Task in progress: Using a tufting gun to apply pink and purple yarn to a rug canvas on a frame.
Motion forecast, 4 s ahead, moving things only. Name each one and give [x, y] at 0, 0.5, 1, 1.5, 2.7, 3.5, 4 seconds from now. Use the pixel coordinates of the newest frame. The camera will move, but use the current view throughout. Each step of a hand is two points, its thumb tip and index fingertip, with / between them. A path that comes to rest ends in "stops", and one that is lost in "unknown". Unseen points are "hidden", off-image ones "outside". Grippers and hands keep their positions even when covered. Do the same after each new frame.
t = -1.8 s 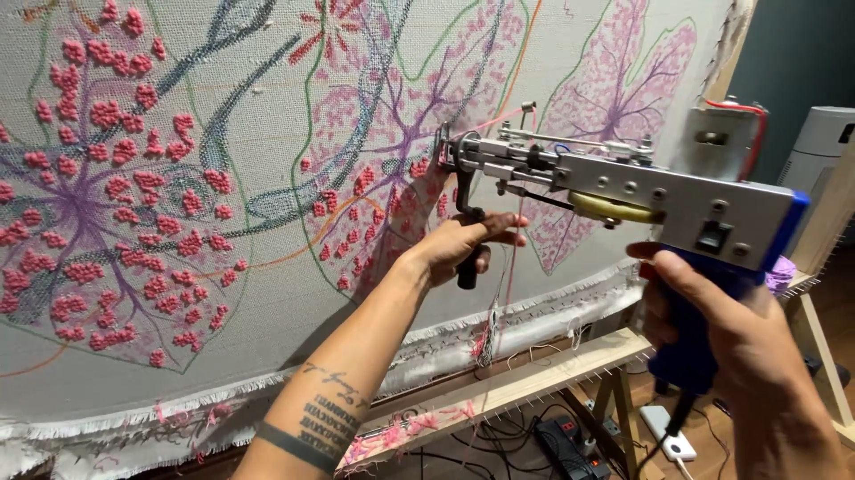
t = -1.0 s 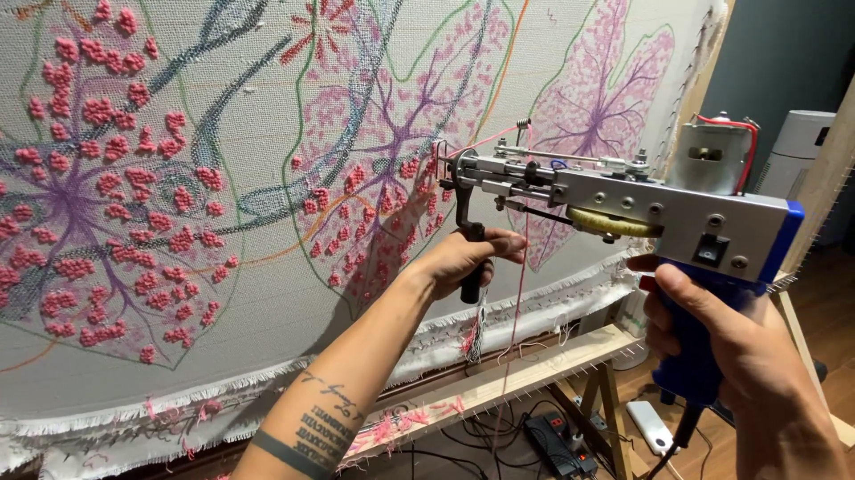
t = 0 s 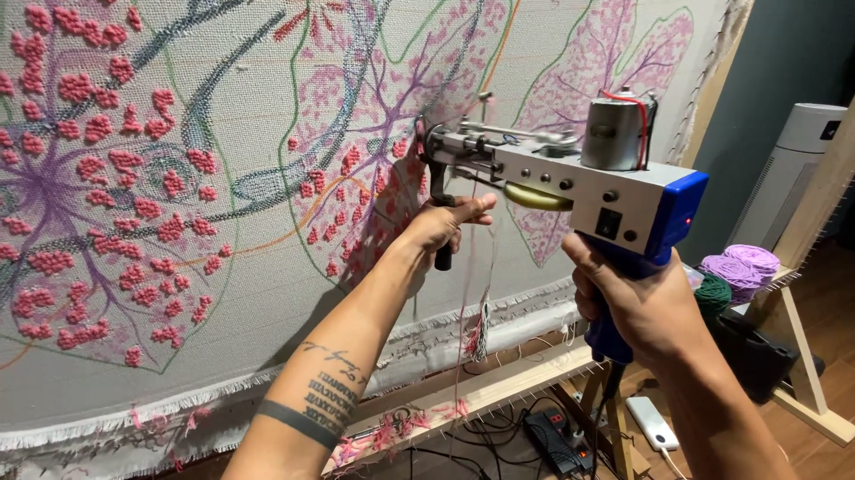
silver and blue tufting gun: [577, 191] [598, 183] [689, 214] [673, 218] [586, 186] [660, 222] [707, 239]
pink yarn strand: [473, 233] [503, 228] [525, 251] [523, 255] [475, 230] [518, 244] [547, 249]
left hand: [489, 202]/[485, 215] [488, 200]/[502, 199] [539, 233]/[547, 242] [538, 259]/[537, 266] [502, 200]/[497, 206] [531, 230]/[540, 235] [550, 220]/[562, 223]
right hand: [570, 247]/[580, 252] [596, 240]/[600, 245] [712, 278]/[680, 270] [698, 284]/[670, 281] [581, 239]/[590, 244] [678, 285]/[650, 279] [734, 310]/[678, 303]

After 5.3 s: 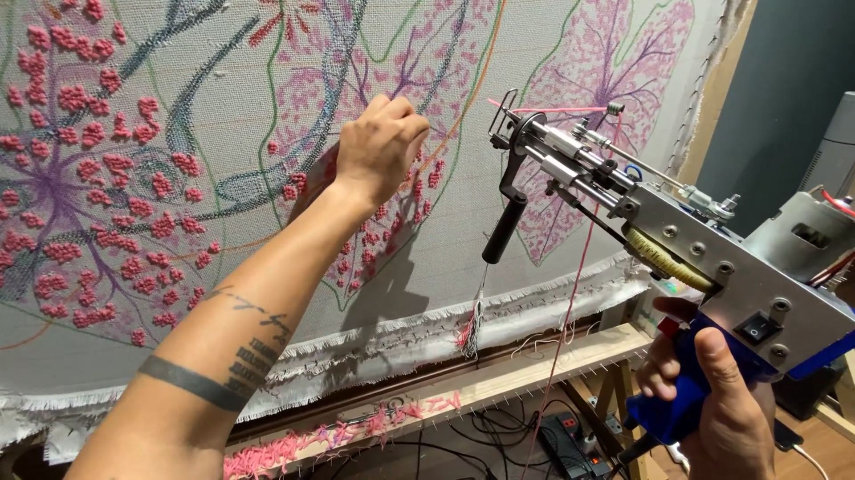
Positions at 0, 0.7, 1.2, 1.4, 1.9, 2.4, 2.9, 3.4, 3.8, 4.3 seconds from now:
silver and blue tufting gun: [697, 253] [685, 256] [673, 254] [671, 257] [663, 257] [658, 258] [652, 262] [655, 257] [654, 259] [671, 282]
pink yarn strand: [586, 247] [576, 247] [567, 251] [564, 251] [556, 254] [550, 257] [542, 258] [546, 258] [543, 259] [545, 273]
left hand: [424, 134]/[421, 132] [427, 134]/[422, 125] [431, 136]/[428, 120] [424, 139]/[422, 129] [422, 132]/[422, 125] [421, 113]/[414, 112] [426, 138]/[422, 120] [425, 130]/[420, 128] [418, 123]/[418, 118] [511, 270]/[523, 238]
right hand: [716, 334]/[664, 316] [703, 335]/[649, 316] [695, 337]/[642, 318] [689, 335]/[641, 317] [685, 335]/[635, 325] [677, 341]/[627, 326] [672, 340]/[622, 326] [674, 335]/[625, 322] [674, 337]/[625, 321] [702, 350]/[643, 336]

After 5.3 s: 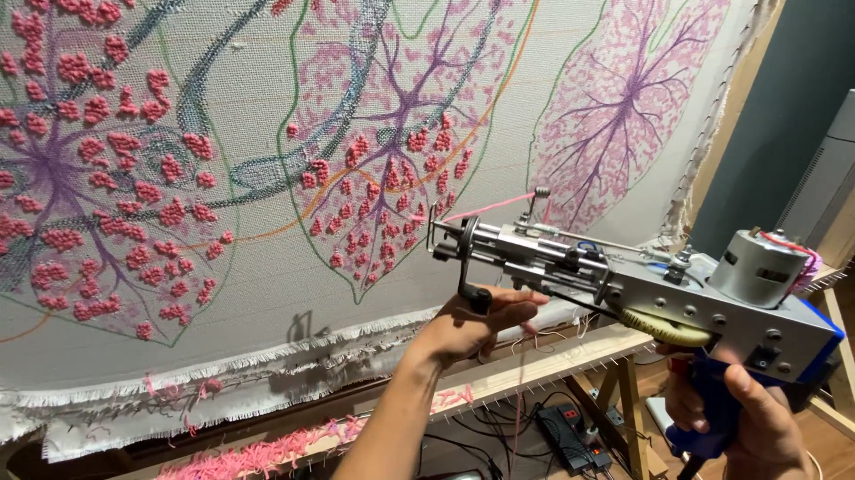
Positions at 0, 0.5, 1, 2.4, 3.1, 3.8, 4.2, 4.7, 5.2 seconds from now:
silver and blue tufting gun: [675, 309] [637, 310] [682, 266] [625, 169] [693, 189] [729, 210] [702, 204] [605, 180] [610, 159]
pink yarn strand: [525, 317] [495, 318] [552, 270] [464, 221] [524, 232] [536, 255] [531, 249] [497, 221] [501, 211]
left hand: [499, 335]/[534, 298] [500, 319]/[500, 320] [488, 275]/[483, 266] [472, 220]/[479, 204] [515, 225]/[535, 223] [543, 260]/[545, 261] [532, 246]/[541, 243] [508, 204]/[508, 206] [503, 186]/[510, 190]
right hand: [736, 370]/[668, 351] [699, 367]/[635, 349] [711, 337]/[675, 332] [605, 236]/[608, 243] [712, 262]/[699, 262] [750, 286]/[732, 289] [723, 272]/[713, 282] [575, 241]/[587, 248] [588, 218]/[591, 228]

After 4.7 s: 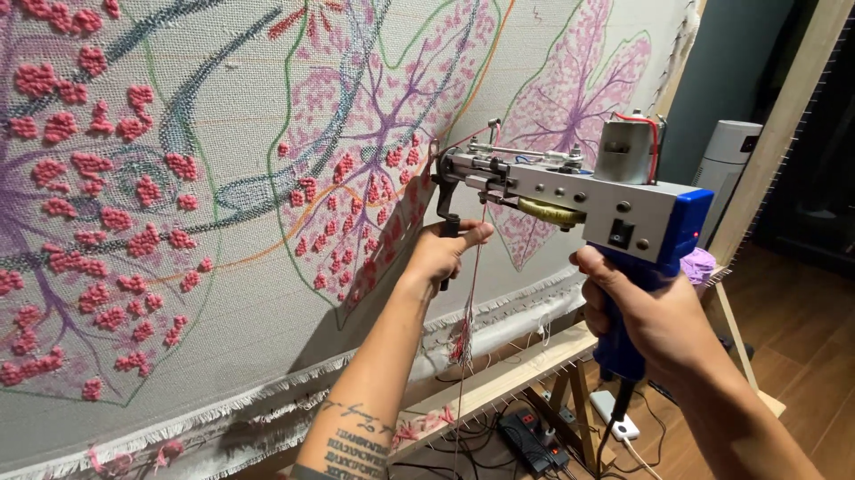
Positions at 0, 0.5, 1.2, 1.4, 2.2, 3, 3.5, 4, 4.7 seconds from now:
silver and blue tufting gun: [585, 204] [589, 186] [701, 215] [703, 219] [626, 210] [591, 185] [683, 232] [710, 252] [687, 251]
pink yarn strand: [478, 247] [482, 236] [530, 264] [530, 270] [497, 261] [466, 241] [527, 268] [585, 255] [574, 245]
left hand: [489, 230]/[485, 232] [484, 213]/[487, 217] [537, 248]/[542, 252] [536, 261]/[541, 266] [505, 243]/[508, 245] [495, 213]/[494, 218] [537, 250]/[546, 254] [547, 229]/[537, 243] [447, 167]/[447, 164]
right hand: [585, 258]/[590, 264] [595, 237]/[592, 245] [726, 279]/[709, 288] [732, 281]/[711, 286] [648, 263]/[639, 265] [595, 232]/[590, 247] [715, 294]/[694, 315] [738, 316]/[683, 308] [717, 318]/[662, 314]

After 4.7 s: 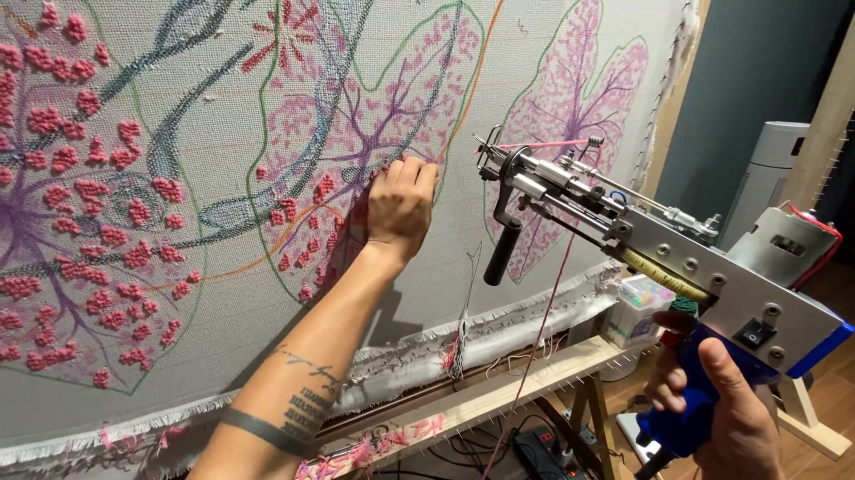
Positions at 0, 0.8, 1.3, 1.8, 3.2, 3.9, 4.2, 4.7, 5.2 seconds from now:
silver and blue tufting gun: [688, 267] [644, 282] [631, 290] [628, 295] [633, 243] [585, 216] [607, 230] [582, 219] [555, 241]
pink yarn strand: [566, 256] [514, 290] [510, 295] [505, 303] [487, 275] [443, 261] [449, 270] [420, 280] [398, 299]
left hand: [430, 176]/[432, 173] [498, 282]/[519, 265] [492, 299]/[511, 288] [500, 309]/[505, 300] [490, 273]/[473, 262] [456, 264]/[438, 252] [459, 277]/[444, 264] [384, 263]/[418, 273] [363, 288]/[396, 308]
right hand: [716, 343]/[661, 334] [695, 351]/[626, 335] [649, 373]/[612, 357] [654, 372]/[624, 366] [665, 333]/[637, 305] [600, 312]/[586, 290] [637, 334]/[615, 300] [611, 333]/[588, 293] [594, 356]/[574, 313]

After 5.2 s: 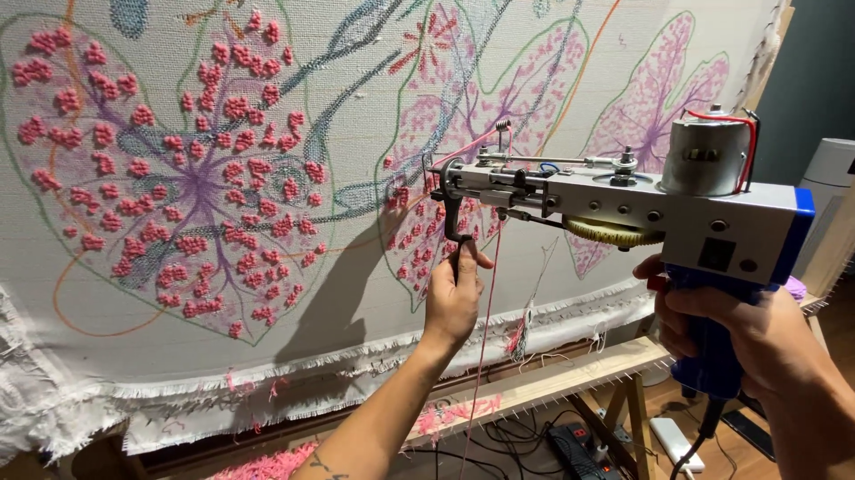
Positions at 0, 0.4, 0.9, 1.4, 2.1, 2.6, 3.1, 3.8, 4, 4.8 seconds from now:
silver and blue tufting gun: [641, 216] [627, 217] [547, 193] [562, 184] [659, 201] [620, 208] [580, 200] [568, 180] [595, 184] [635, 198]
pink yarn strand: [496, 260] [486, 262] [453, 252] [459, 248] [473, 261] [481, 262] [461, 253] [475, 238] [474, 239] [496, 247]
left hand: [469, 249]/[490, 269] [459, 250]/[482, 272] [428, 225]/[446, 243] [433, 211]/[451, 235] [492, 244]/[502, 256] [499, 260]/[501, 263] [477, 236]/[479, 243] [465, 212]/[473, 212] [473, 218]/[483, 220] [498, 249]/[509, 246]
right hand: [671, 306]/[651, 276] [654, 307]/[636, 271] [559, 267]/[551, 256] [573, 262]/[561, 246] [695, 291]/[654, 263] [646, 291]/[625, 271] [590, 277]/[578, 257] [578, 247]/[569, 243] [611, 257]/[595, 242] [670, 276]/[638, 256]

